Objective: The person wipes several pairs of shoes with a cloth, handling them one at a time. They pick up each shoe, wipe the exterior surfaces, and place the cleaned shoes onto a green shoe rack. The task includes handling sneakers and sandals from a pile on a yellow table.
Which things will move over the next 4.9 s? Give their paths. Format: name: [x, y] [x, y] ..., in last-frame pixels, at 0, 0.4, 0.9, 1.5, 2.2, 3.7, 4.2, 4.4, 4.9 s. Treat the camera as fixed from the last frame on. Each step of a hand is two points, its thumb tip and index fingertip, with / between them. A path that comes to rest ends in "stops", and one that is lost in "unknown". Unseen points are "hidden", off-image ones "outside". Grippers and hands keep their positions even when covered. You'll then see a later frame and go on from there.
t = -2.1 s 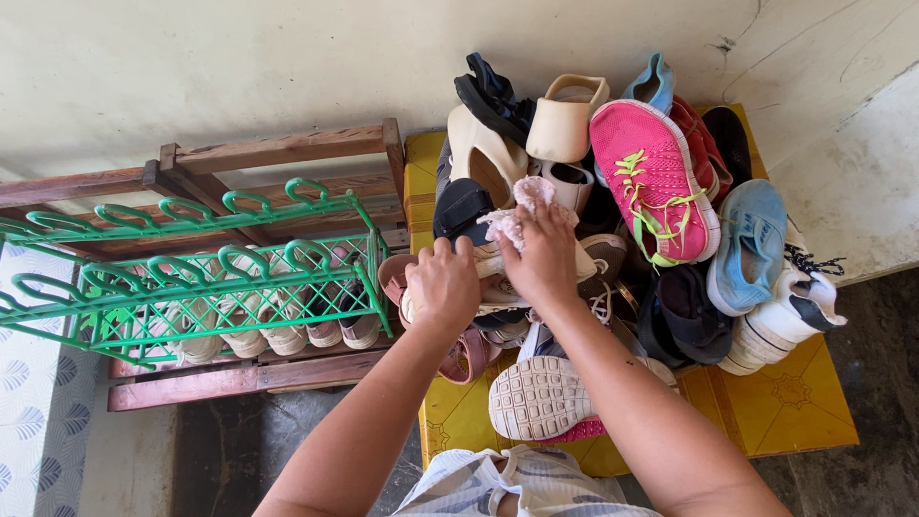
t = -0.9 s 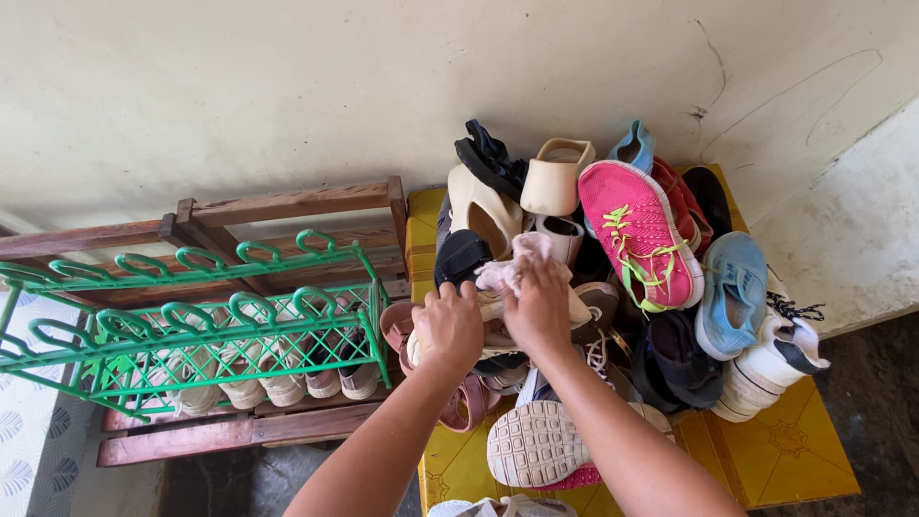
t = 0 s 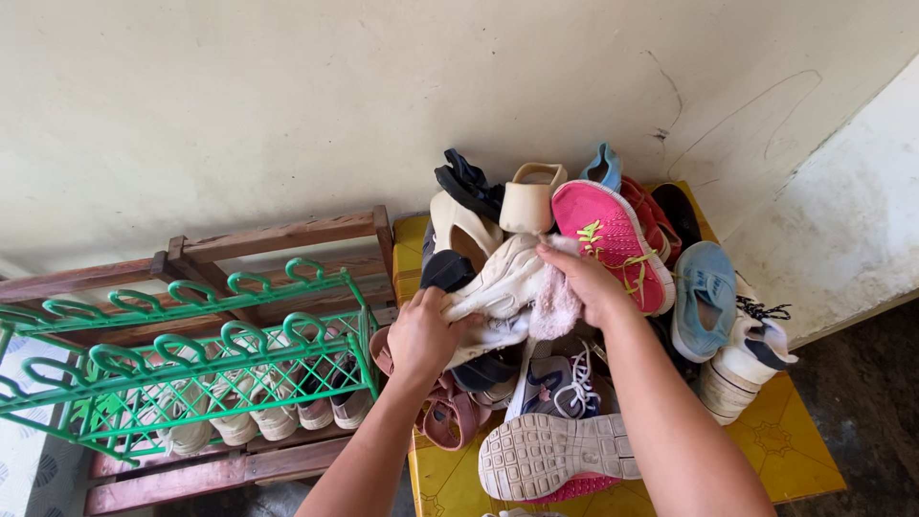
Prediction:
white chunky sneaker: [500, 294] [516, 273] [496, 279] [479, 283] [440, 331] [471, 297] [448, 309] [435, 279] [435, 303]
pale pink cloth: [556, 294] [532, 234] [520, 313] [544, 268] [466, 324] [550, 248] [497, 253] [443, 288] [487, 256]
left hand: [476, 321]/[445, 300] [538, 296]/[508, 243] [478, 266]/[496, 259] [438, 263]/[446, 259] [411, 312]/[411, 302] [405, 314]/[412, 284] [436, 323]/[436, 307] [408, 304]/[419, 298] [415, 311]/[424, 303]
right hand: [546, 246]/[539, 254] [535, 240]/[547, 207] [494, 269]/[503, 224] [545, 234]/[529, 234] [468, 318]/[459, 286] [531, 249]/[539, 237] [483, 262]/[519, 228] [430, 317]/[432, 265] [481, 281]/[483, 247]

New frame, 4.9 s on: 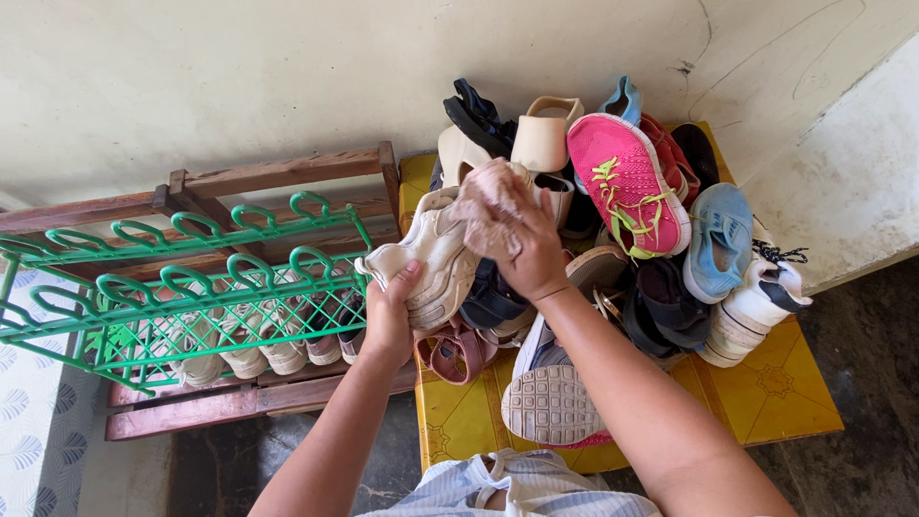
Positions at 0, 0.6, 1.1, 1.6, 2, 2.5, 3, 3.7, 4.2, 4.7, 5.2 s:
white chunky sneaker: [435, 256] [437, 217] [425, 220] [443, 263] [475, 308] [421, 256] [421, 261] [454, 265] [443, 261] [478, 256] [467, 297]
pale pink cloth: [491, 208] [430, 252] [421, 292] [512, 189] [490, 239] [475, 217] [451, 255] [558, 199] [486, 295] [508, 246] [538, 259]
left hand: [414, 264]/[424, 256] [386, 254]/[411, 244] [389, 247]/[413, 247] [417, 277]/[421, 262] [433, 333]/[441, 281] [389, 260]/[408, 262] [382, 262]/[423, 267] [378, 285]/[426, 270] [399, 294]/[424, 281] [496, 332]/[473, 277] [441, 303]/[482, 285]
right hand: [484, 234]/[487, 199] [432, 282]/[413, 249] [428, 335]/[411, 299] [512, 193]/[524, 163] [486, 245]/[484, 244] [473, 209]/[454, 199] [452, 251]/[443, 234] [561, 186]/[536, 190] [485, 246]/[451, 271] [490, 266]/[485, 253] [527, 273]/[528, 267]

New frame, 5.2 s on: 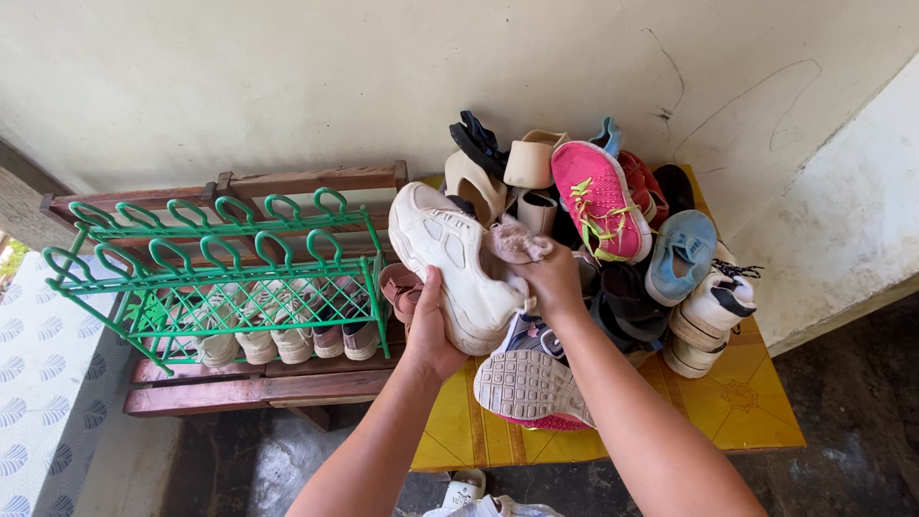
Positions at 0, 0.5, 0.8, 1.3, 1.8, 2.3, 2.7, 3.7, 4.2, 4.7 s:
white chunky sneaker: [454, 267] [419, 244] [428, 243] [424, 228] [427, 224] [433, 232] [446, 257] [446, 285] [431, 297] [314, 317]
pale pink cloth: [517, 243] [461, 270] [478, 226] [509, 220] [511, 233] [512, 246] [513, 256] stops
left hand: [430, 266]/[469, 262] [397, 245]/[428, 244] [399, 241]/[432, 248] [385, 225]/[433, 222] [394, 222]/[443, 224] [400, 228]/[442, 235] [415, 246]/[455, 254] [409, 278]/[451, 275] [388, 293]/[440, 284] [267, 319]/[329, 303]
right hand: [508, 256]/[511, 253] [467, 286]/[467, 251] [481, 217]/[470, 225] [501, 216]/[513, 220] [450, 235]/[456, 227] [468, 209]/[478, 214] [471, 202]/[483, 188] [484, 254]/[461, 228] [474, 295]/[443, 278] [337, 301]/[324, 262]

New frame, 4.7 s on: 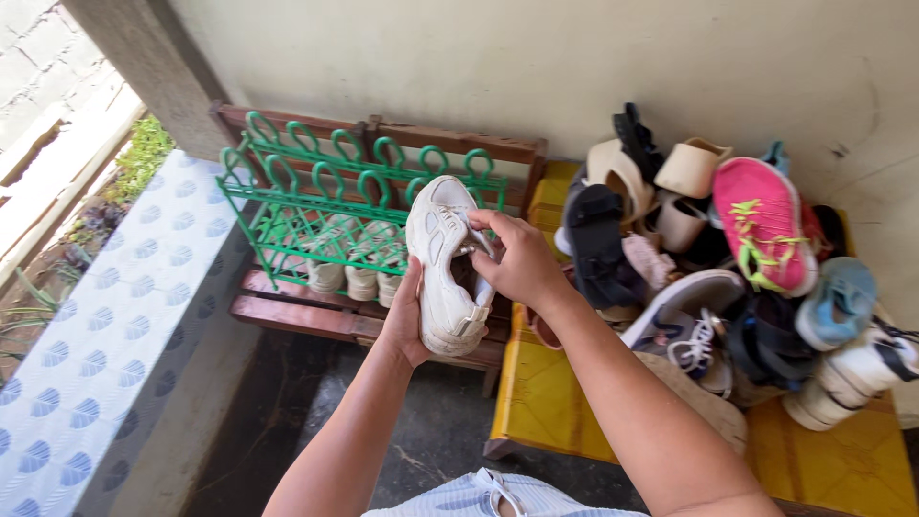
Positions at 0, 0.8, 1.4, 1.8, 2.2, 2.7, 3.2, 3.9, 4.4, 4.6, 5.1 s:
white chunky sneaker: [449, 264] [276, 259] [274, 268] [232, 282] [230, 289] [264, 292] [292, 286] [308, 268] [312, 254] [304, 253] [312, 255]
left hand: [410, 255]/[462, 255] [254, 268]/[275, 260] [259, 271]/[261, 268] [236, 283]/[244, 283] [238, 295]/[250, 296] [271, 307]/[274, 301] [296, 301]/[297, 292] [292, 276]/[297, 250] stops
right hand: [475, 254]/[472, 214] [289, 275]/[324, 234] [279, 254]/[323, 234] [223, 286]/[255, 283] [215, 329]/[244, 312] [264, 328]/[282, 321] [296, 316]/[309, 313] [315, 292]/[326, 291] [321, 276]/[331, 274] [313, 281]/[327, 268] [318, 275]/[327, 277]

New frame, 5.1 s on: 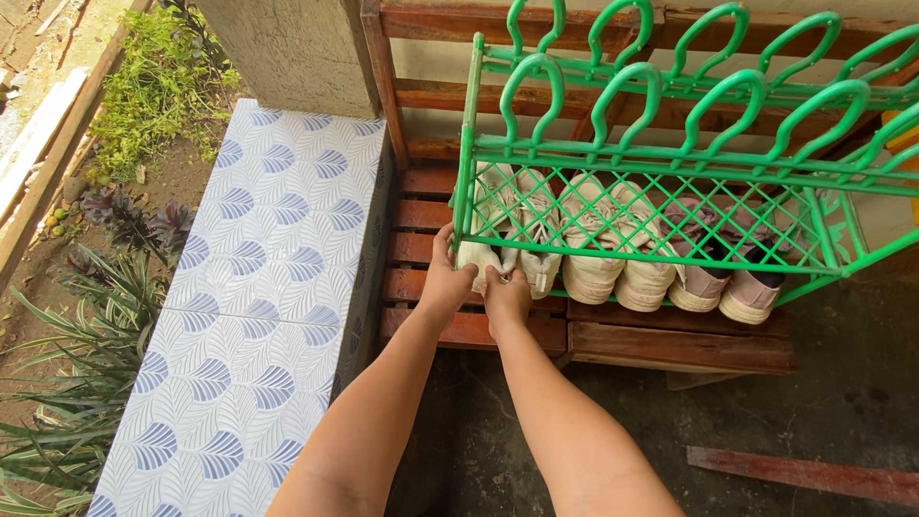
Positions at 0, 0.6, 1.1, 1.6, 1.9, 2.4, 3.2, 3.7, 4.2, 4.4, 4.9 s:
white chunky sneaker: [485, 234] [489, 230] [486, 225] [447, 224] stops
left hand: [473, 270]/[456, 224] [477, 269]/[459, 222] [492, 271]/[466, 242] [524, 278]/[489, 247] [556, 263]/[522, 243] [844, 296]/[737, 258] outside outside outside outside outside
right hand: [489, 266]/[495, 267] [498, 264]/[497, 261] [505, 270]/[525, 263] [581, 267]/[598, 263] [661, 282]/[665, 278] outside outside outside outside outside outside

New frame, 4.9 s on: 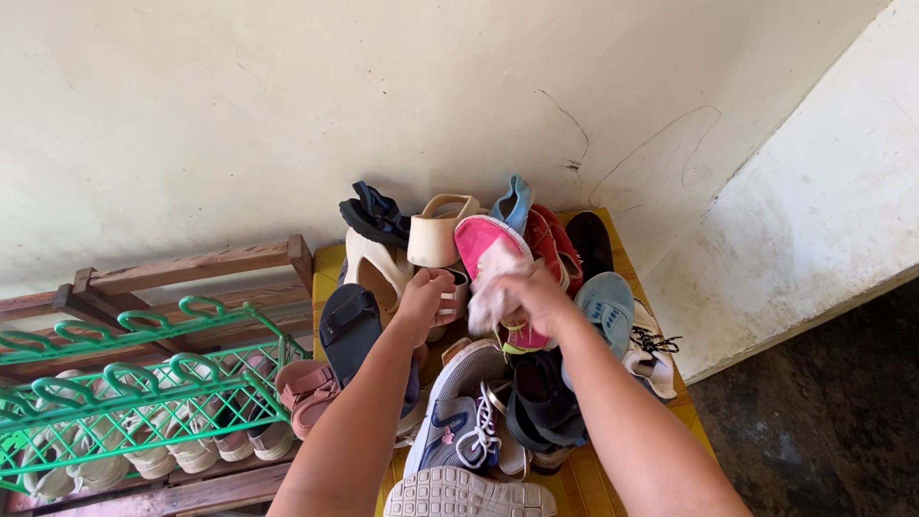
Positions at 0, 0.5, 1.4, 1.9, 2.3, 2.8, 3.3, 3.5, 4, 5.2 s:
pale pink cloth: [495, 284] [564, 252] [571, 264] [651, 270] [644, 305] [570, 292] [576, 303] [576, 305] [572, 302] [563, 278]
pink sneaker with neon green laces: [495, 258] [504, 278] [474, 290] [475, 272] [484, 282] stops
brown shoe: hidden hidden hidden [525, 301] [525, 301] [522, 305] [521, 309] [520, 308] [519, 310] [499, 300]
left hand: [450, 276]/[451, 277] [485, 268]/[464, 266] [448, 286]/[443, 262] [475, 293]/[468, 255] [567, 338]/[548, 318] [513, 338]/[518, 316] [516, 342]/[507, 329] [512, 337]/[504, 326] [510, 323]/[502, 316] [501, 257]/[486, 259]
right hand: [495, 282]/[491, 274] [556, 265]/[572, 246] [571, 268]/[577, 255] [660, 286]/[662, 270] [634, 325]/[645, 305] [571, 326]/[565, 296] [563, 327]/[577, 316] [562, 330]/[578, 312] [565, 326]/[567, 294] [566, 283]/[566, 271]

